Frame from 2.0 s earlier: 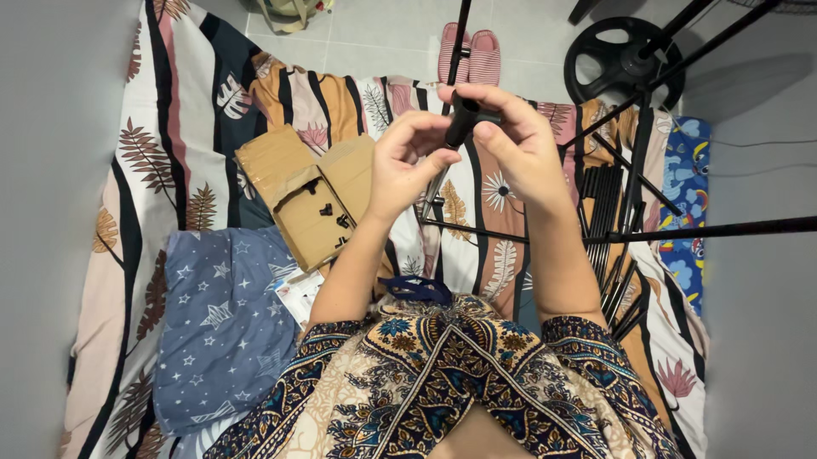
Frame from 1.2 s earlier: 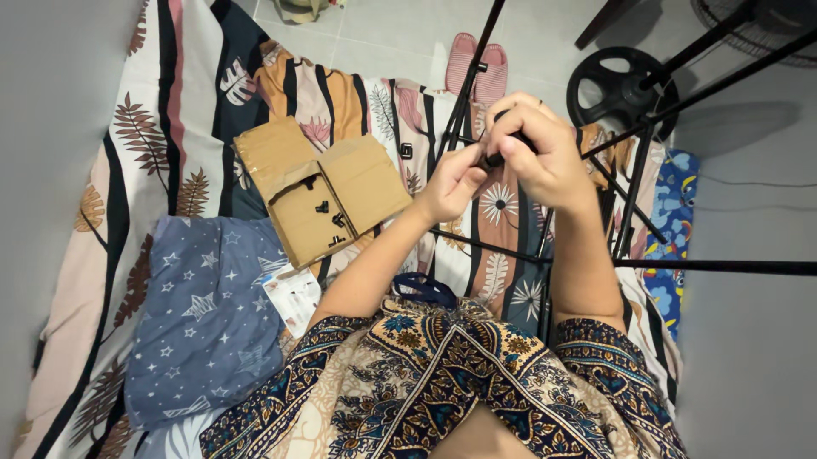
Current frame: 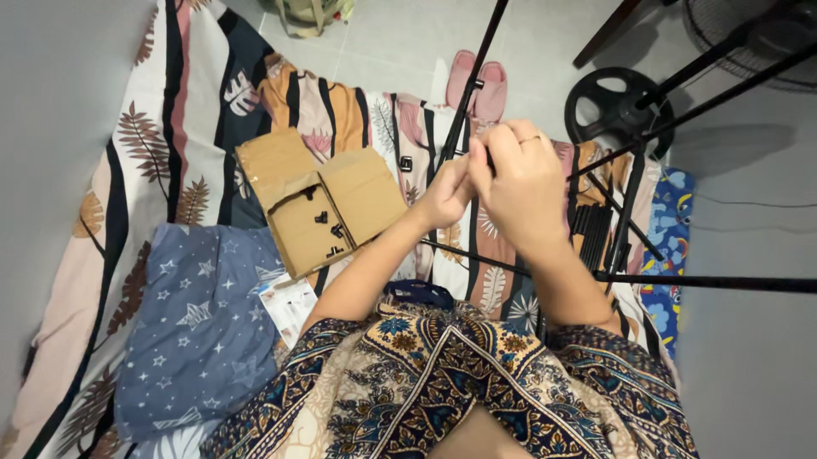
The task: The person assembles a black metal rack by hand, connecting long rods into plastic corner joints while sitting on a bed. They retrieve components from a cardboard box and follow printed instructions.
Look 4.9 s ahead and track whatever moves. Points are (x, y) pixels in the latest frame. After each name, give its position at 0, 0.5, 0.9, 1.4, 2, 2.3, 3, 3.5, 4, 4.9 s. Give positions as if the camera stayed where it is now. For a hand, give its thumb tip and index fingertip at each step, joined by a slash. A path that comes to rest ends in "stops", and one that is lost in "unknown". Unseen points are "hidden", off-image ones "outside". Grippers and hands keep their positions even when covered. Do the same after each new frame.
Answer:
black metal rack frame: (555, 223) (537, 218) (542, 224) (542, 218) (543, 221) (543, 217) (540, 213) (534, 212) (509, 183) (509, 183)
black plastic corner joint: hidden hidden hidden hidden (514, 133) (509, 133) (497, 134) (469, 133) (499, 182) (499, 182)
black plastic corner joint: (309, 193) (309, 193) (309, 193) (309, 193) (309, 193) (309, 193) (309, 193) (309, 193) (309, 193) (289, 125)
left hand: (481, 172)/(487, 177) (472, 166)/(478, 149) (473, 180)/(486, 181) (478, 175)/(481, 168) (469, 178)/(487, 160) (468, 176)/(479, 166) (453, 171)/(471, 163) (443, 175)/(466, 153) (321, 232)/(312, 227) (313, 155)/(304, 145)
right hand: (473, 142)/(484, 140) (466, 104)/(479, 125) (464, 139)/(477, 154) (463, 118)/(473, 134) (479, 146)/(516, 100) (479, 115)/(491, 136) (465, 175)/(484, 85) (469, 165)/(478, 106) (380, 250)/(388, 247) (382, 240)/(382, 238)

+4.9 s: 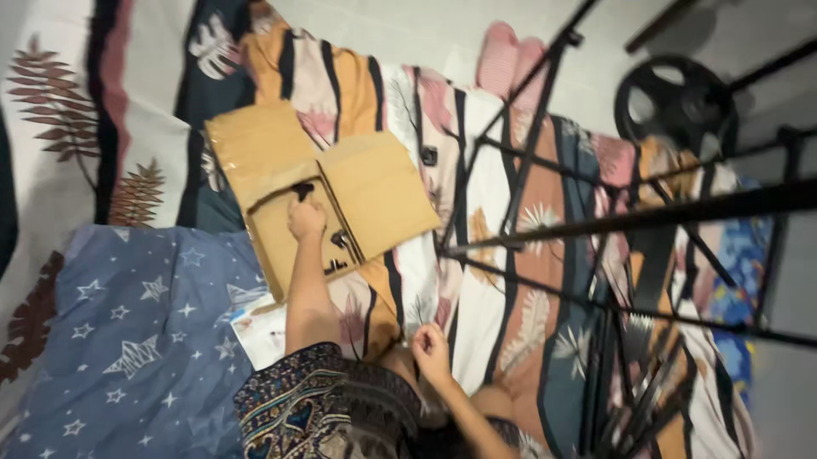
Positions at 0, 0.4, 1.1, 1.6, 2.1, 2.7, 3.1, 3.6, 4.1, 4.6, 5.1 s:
black metal rack frame: (574, 223) (574, 223) (574, 223) (568, 313) (647, 386) outside outside outside outside outside outside
black plastic corner joint: (303, 191) (504, 405) outside outside outside outside outside outside outside outside outside
left hand: (320, 197)/(309, 182) (436, 323)/(430, 323) outside outside outside outside outside outside outside outside outside
right hand: (413, 333)/(414, 332) (470, 348)/(487, 317) outside outside outside outside outside outside outside outside outside

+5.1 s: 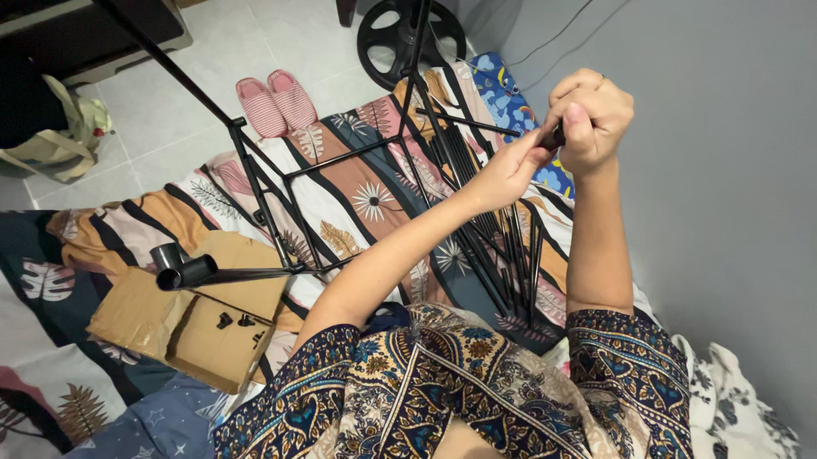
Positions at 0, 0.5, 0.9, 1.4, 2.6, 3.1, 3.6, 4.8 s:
black plastic corner joint: (557, 133) (552, 121) (549, 110) (543, 95) (516, 116) hidden hidden (482, 168)
left hand: (544, 150)/(558, 134) (528, 158)/(552, 128) (534, 155)/(549, 140) (517, 145)/(531, 136) (509, 140)/(514, 149) (515, 148)/(521, 147) (512, 145)/(517, 149) (233, 232)/(221, 191)
right hand: (569, 105)/(550, 120) (545, 104)/(549, 121) (526, 113)/(536, 124) (517, 81)/(545, 77) (519, 69)/(519, 72) (506, 57)/(499, 107) (494, 65)/(494, 108) (78, 254)/(142, 193)

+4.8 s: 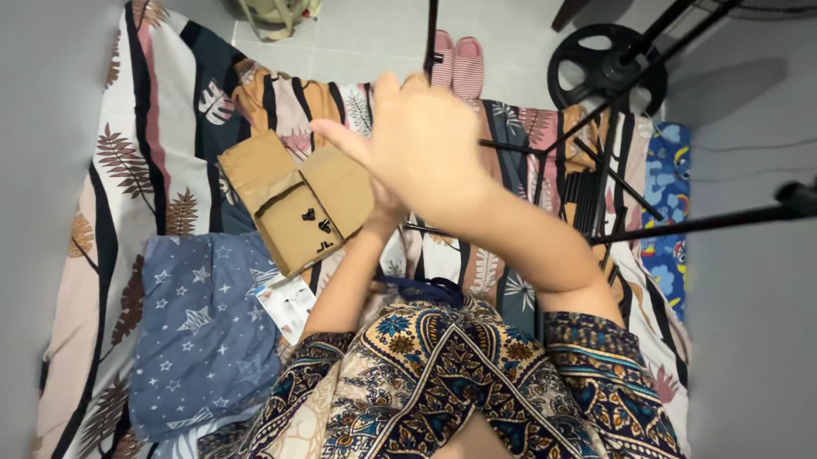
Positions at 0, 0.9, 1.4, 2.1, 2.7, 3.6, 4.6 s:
black metal rack frame: (523, 191) (506, 209) (508, 214) (503, 207) (489, 193) (537, 203) (510, 214)
black plastic corner joint: hidden hidden (425, 140) (411, 129) (421, 120) (384, 156) (346, 174)
black plastic corner joint: (798, 200) (798, 200) (798, 200) (798, 200) (798, 200) (799, 232) hidden
left hand: (408, 167)/(414, 128) (413, 183)/(429, 176) (412, 187)/(431, 167) (409, 172)/(418, 163) (412, 188)/(404, 133) (411, 170)/(391, 128) (812, 266)/(788, 250)
right hand: (333, 121)/(397, 100) (375, 115)/(399, 127) (396, 169)/(391, 98) (392, 121)/(413, 110) (709, 194)/(706, 194) outside/(808, 204) (657, 230)/(671, 215)

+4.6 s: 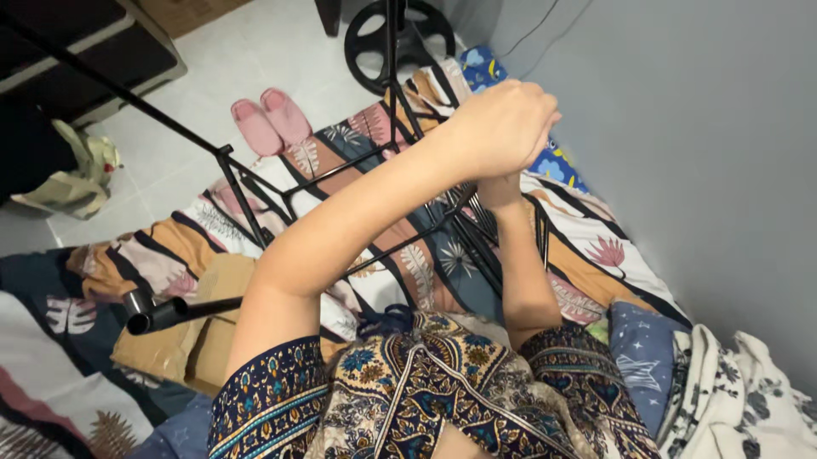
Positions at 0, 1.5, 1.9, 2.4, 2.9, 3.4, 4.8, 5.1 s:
black metal rack frame: (370, 217) (364, 201) (375, 205) (391, 205) (365, 191) stops
black plastic corner joint: (151, 312) (151, 312) (185, 233) hidden hidden hidden hidden hidden
black plastic corner joint: hidden (551, 97) (601, 73) hidden hidden hidden hidden hidden
black plastic corner joint: (237, 337) (237, 337) (237, 337) (237, 337) (237, 337) (237, 337) (237, 337) (243, 317)
black plastic corner joint: (259, 334) (259, 334) (259, 334) (259, 334) (259, 334) (259, 334) (262, 308) hidden
left hand: (554, 123)/(537, 120) (277, 268)/(233, 272) (291, 253)/(287, 244) (287, 200)/(279, 194) (285, 285)/(255, 272) (282, 346)/(264, 337) (245, 326)/(222, 311) (241, 314)/(235, 306)
right hand: (480, 152)/(481, 134) (491, 164)/(478, 167) (521, 159)/(506, 166) (568, 129)/(559, 135) (499, 262)/(507, 260) (323, 353)/(319, 345) (248, 314)/(236, 312) (303, 327)/(295, 319)

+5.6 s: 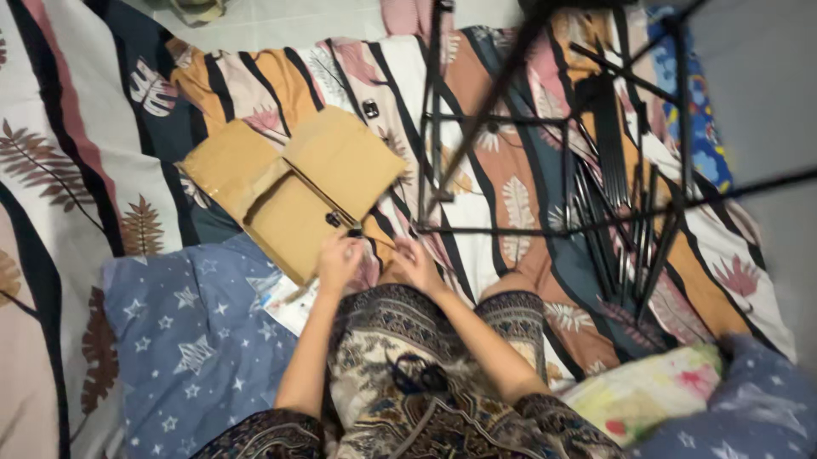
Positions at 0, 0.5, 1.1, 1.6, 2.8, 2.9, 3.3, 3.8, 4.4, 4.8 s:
black metal rack frame: (536, 159) (536, 159) (521, 154) (528, 147) (502, 129) (508, 127) (510, 135) (534, 155) (493, 180) (507, 192)
black plastic corner joint: (354, 235) (402, 232) hidden hidden hidden hidden hidden (396, 130) (376, 215) (365, 238)
black plastic corner joint: hidden hidden hidden hidden (747, 91) (730, 91) outside outside hidden hidden
left hand: (362, 244)/(356, 240) (423, 232)/(415, 213) (417, 112)/(412, 92) (499, 132)/(484, 89) (406, 76)/(413, 67) (409, 69)/(415, 67) outside (445, 139)/(406, 83) (425, 223)/(376, 184) (418, 250)/(364, 201)
right hand: (396, 256)/(397, 242) (510, 225)/(512, 218) (669, 175)/(681, 166) (551, 187)/(557, 182) (715, 100)/(723, 77) (706, 98)/(717, 75) (796, 70)/outside outside outside/(816, 185) outside/(810, 216)

